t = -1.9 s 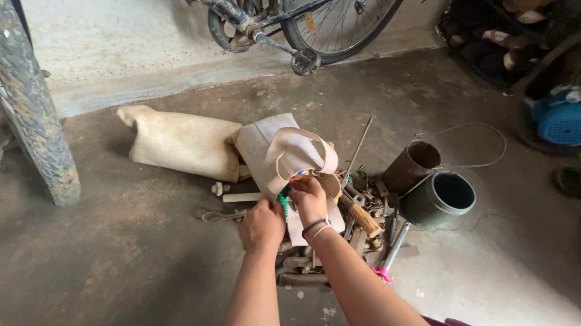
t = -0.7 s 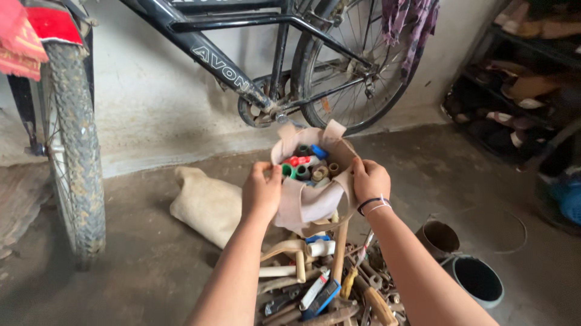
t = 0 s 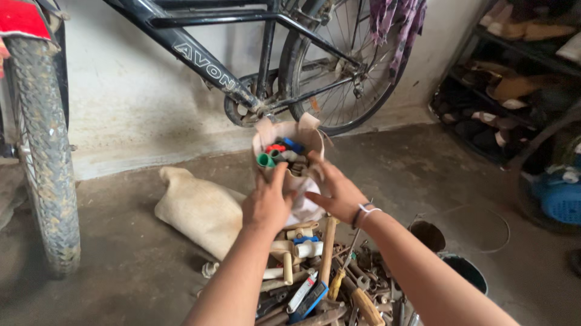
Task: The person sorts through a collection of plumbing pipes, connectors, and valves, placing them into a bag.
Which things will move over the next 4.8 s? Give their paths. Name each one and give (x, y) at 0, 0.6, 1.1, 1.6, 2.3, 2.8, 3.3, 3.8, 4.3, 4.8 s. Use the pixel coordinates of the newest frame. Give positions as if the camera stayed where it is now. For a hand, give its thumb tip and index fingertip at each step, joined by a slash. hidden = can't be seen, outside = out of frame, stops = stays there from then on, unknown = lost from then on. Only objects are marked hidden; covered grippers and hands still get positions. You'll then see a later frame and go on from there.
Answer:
pale pink cloth bag with handles: (290, 172) (289, 173) (281, 165) (280, 161) (285, 175) (295, 215) (293, 196) (288, 187) stops
small yellowish pipe connector: hidden hidden hidden hidden (318, 166) (291, 188) (302, 194) hidden hidden hidden
left hand: (294, 195)/(284, 164) (289, 164)/(268, 146) (284, 166)/(259, 147) (281, 164)/(256, 147) (285, 203)/(262, 189) (279, 226)/(281, 222) (273, 224)/(278, 222) (269, 207)/(268, 202) (270, 203)/(269, 201) (287, 223)/(280, 210)
right hand: (311, 193)/(317, 152) (331, 208)/(330, 208) (327, 226)/(327, 211) (326, 226)/(329, 221) (319, 171)/(312, 155) (289, 195)/(292, 179) (326, 197)/(328, 189) (317, 266)/(311, 256) (286, 288)/(270, 265) (282, 282)/(279, 266)

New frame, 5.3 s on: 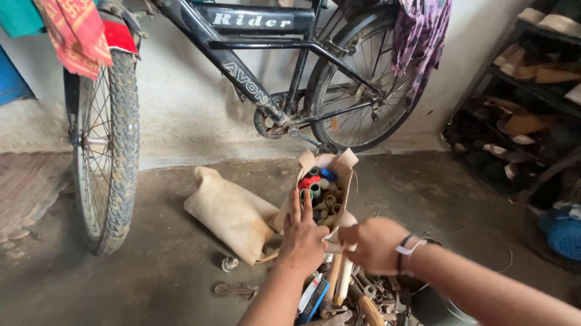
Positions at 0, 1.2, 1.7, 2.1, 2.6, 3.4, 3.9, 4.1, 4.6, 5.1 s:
pale pink cloth bag with handles: (322, 199) (319, 213) (321, 214) (320, 208) (323, 212) (323, 205) (316, 189) (316, 187) (316, 188) (319, 194)
long white plastic pipe: (343, 276) (342, 198) (343, 199) (334, 202) (347, 199) (335, 192) stops
short cream plastic pipe: (296, 264) (296, 264) (296, 264) (296, 264) (296, 264) (296, 264) (296, 264) (296, 264) (306, 256) (335, 201)
left hand: (324, 242)/(324, 237) (329, 257)/(322, 254) (328, 259)/(316, 252) (328, 253)/(312, 250) (335, 262)/(319, 256) (331, 246)/(319, 240) (320, 215)/(308, 212) (320, 214)/(310, 211) (321, 215)/(312, 211) (327, 229)/(319, 226)
right hand: (349, 254)/(342, 243) (353, 209)/(353, 196) (350, 199)/(348, 187) (343, 210)/(338, 200) (358, 200)/(355, 194) (352, 200)/(359, 195) (313, 279)/(309, 263) (296, 295)/(289, 269) (309, 271)/(306, 260) (338, 197)/(337, 189)

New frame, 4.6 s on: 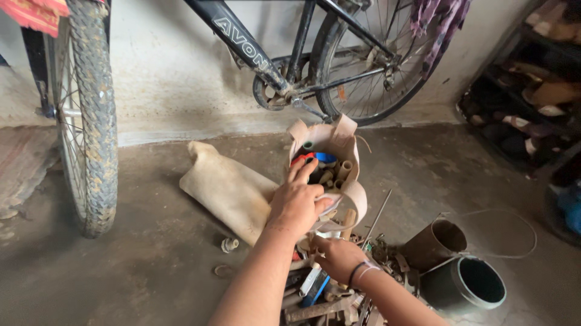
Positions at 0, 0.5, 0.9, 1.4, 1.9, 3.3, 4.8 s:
pale pink cloth bag with handles: (325, 172) (329, 179) (327, 179) (329, 179) (329, 179) (330, 182) (320, 158)
short cream plastic pipe: (313, 245) (348, 188) (329, 192) (329, 192) (329, 192) (329, 192) hidden
flat blue and black box: (315, 289) (315, 289) (315, 289) (315, 289) (320, 295) (360, 178) (313, 146)
slim white box with red label: (310, 279) (310, 279) (310, 279) (310, 279) (310, 284) (368, 166) hidden
left hand: (331, 203)/(321, 199) (338, 219)/(329, 215) (337, 217)/(328, 210) (336, 217)/(326, 210) (337, 217)/(326, 211) (336, 217)/(329, 206) (322, 171)/(310, 167)
right hand: (317, 261)/(314, 249) (352, 184)/(350, 176) (386, 180)/(384, 180) (330, 267)/(327, 249) (328, 288)/(314, 270) (372, 172)/(376, 161) (355, 213)/(354, 210)

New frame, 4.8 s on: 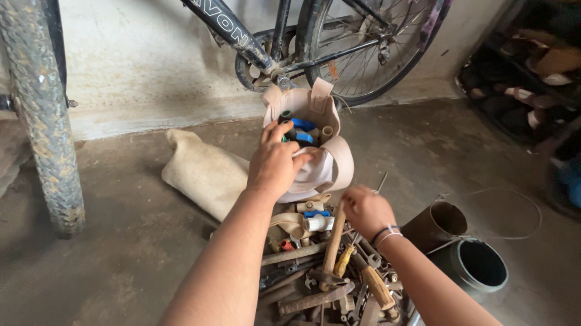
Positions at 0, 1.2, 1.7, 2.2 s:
left hand: (309, 159)/(297, 155) (304, 148)/(294, 143) (305, 154)/(295, 147) (305, 166)/(297, 157)
right hand: (347, 202)/(346, 199) (320, 241)/(311, 207) (318, 233)/(308, 213) (315, 242)/(306, 214)

